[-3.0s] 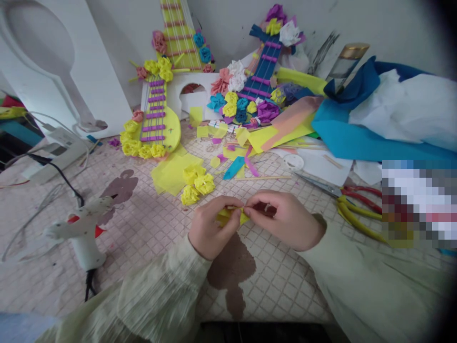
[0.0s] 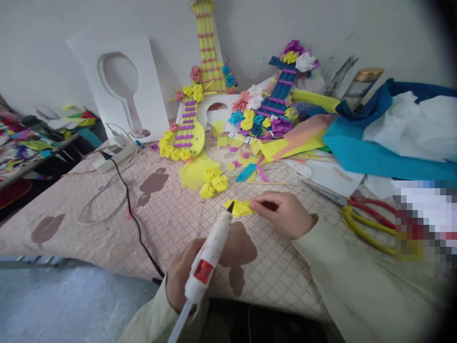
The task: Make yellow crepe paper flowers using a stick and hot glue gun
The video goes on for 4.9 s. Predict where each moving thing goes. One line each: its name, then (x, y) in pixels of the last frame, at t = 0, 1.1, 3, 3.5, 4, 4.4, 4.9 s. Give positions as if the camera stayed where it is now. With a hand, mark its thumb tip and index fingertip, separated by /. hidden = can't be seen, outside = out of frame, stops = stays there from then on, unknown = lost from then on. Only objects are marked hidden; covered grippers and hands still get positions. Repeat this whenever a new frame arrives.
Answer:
white hot glue gun: (208, 257) (228, 255) hidden (136, 202) stops
left hand: (209, 256)/(209, 251) (220, 253)/(220, 254) unknown

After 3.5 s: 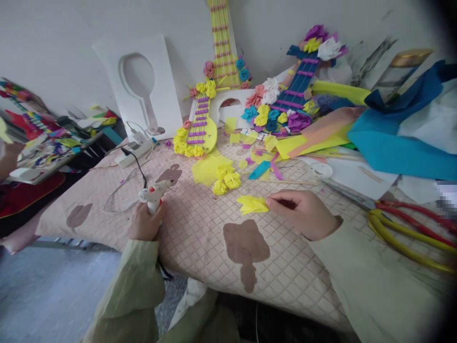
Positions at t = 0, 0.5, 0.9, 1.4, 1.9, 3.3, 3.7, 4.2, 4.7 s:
folded yellow crepe paper piece: (253, 205) (253, 205) (257, 197) (256, 200) (254, 201) (249, 193) stops
left hand: (166, 204)/(160, 211) (211, 229)/(195, 200) (272, 206)/(264, 202) (269, 209)/(262, 204) (267, 209)/(261, 202) (263, 199)/(257, 195) (263, 198)/(255, 193) (262, 196)/(255, 193) (259, 196)/(254, 192)
right hand: (268, 202)/(266, 207) (267, 201)/(265, 207) (271, 196)/(268, 202) (269, 198)/(268, 202) (268, 200)/(267, 202) (272, 198)/(272, 197) stops

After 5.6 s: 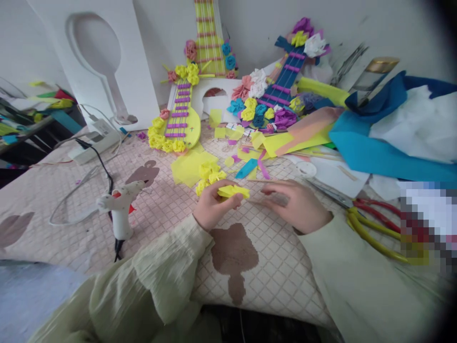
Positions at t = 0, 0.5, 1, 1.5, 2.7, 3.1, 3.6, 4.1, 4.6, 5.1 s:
folded yellow crepe paper piece: (233, 192) (246, 190) (260, 187) (255, 192) (255, 192) (256, 192) (255, 193) (253, 190) (257, 194) (259, 198)
thin wooden stick: (263, 202) hidden hidden hidden hidden hidden (288, 205) stops
left hand: (244, 194)/(239, 191) (254, 196)/(248, 187) (270, 186)/(262, 186) (261, 195)/(255, 191) (257, 200)/(261, 196) (259, 198)/(260, 193) (257, 198)/(259, 195) (254, 195)/(255, 191) (256, 201)/(262, 197) (258, 206)/(265, 200)
right hand: (262, 200)/(260, 196) (261, 198)/(258, 195) (269, 184)/(263, 186) (259, 198)/(254, 190) (264, 194)/(263, 189) (265, 194)/(266, 192) (283, 176)/(282, 177) (389, 129)/(377, 157) (265, 203)/(264, 187) (269, 205)/(277, 199)

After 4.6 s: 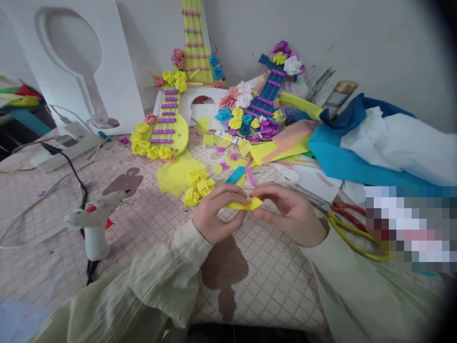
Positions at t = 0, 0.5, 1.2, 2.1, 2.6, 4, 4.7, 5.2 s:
folded yellow crepe paper piece: (246, 204) (248, 208) (246, 212) (240, 208) (237, 203) (237, 210) stops
thin wooden stick: (275, 214) (275, 214) (275, 214) (275, 214) (266, 212) (251, 204) stops
left hand: (245, 211)/(251, 207) (247, 216)/(254, 210) (255, 216)/(244, 215) (249, 217)/(243, 208) (246, 206)/(241, 204) (246, 206)/(248, 207) stops
right hand: (254, 212)/(252, 196) (257, 215)/(265, 208) (253, 213)/(254, 215) (265, 187)/(261, 200) (256, 213)/(258, 210) (265, 204)/(245, 205) (266, 206)/(243, 206) (265, 206)/(246, 208)

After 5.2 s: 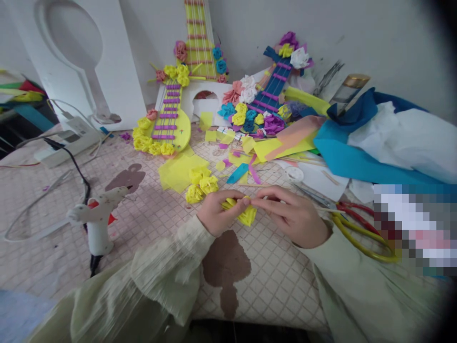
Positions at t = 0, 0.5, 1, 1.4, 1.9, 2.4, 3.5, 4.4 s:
thin wooden stick: (254, 199) (262, 202) (265, 205) (265, 206) (266, 207) (265, 207) (265, 211) hidden
left hand: (250, 201)/(249, 206) (249, 207)/(249, 208) (248, 208)/(248, 208) (248, 207)/(248, 209) (249, 211)/(249, 209) (248, 208)/(249, 208) (247, 203)/(245, 208) (248, 211)/(248, 205)
right hand: (269, 204)/(249, 206) (256, 205)/(254, 202) (257, 206)/(256, 209) (255, 206)/(255, 205) (256, 208)/(255, 205) (256, 208)/(252, 202) (253, 213)/(248, 203) (257, 206)/(255, 207)

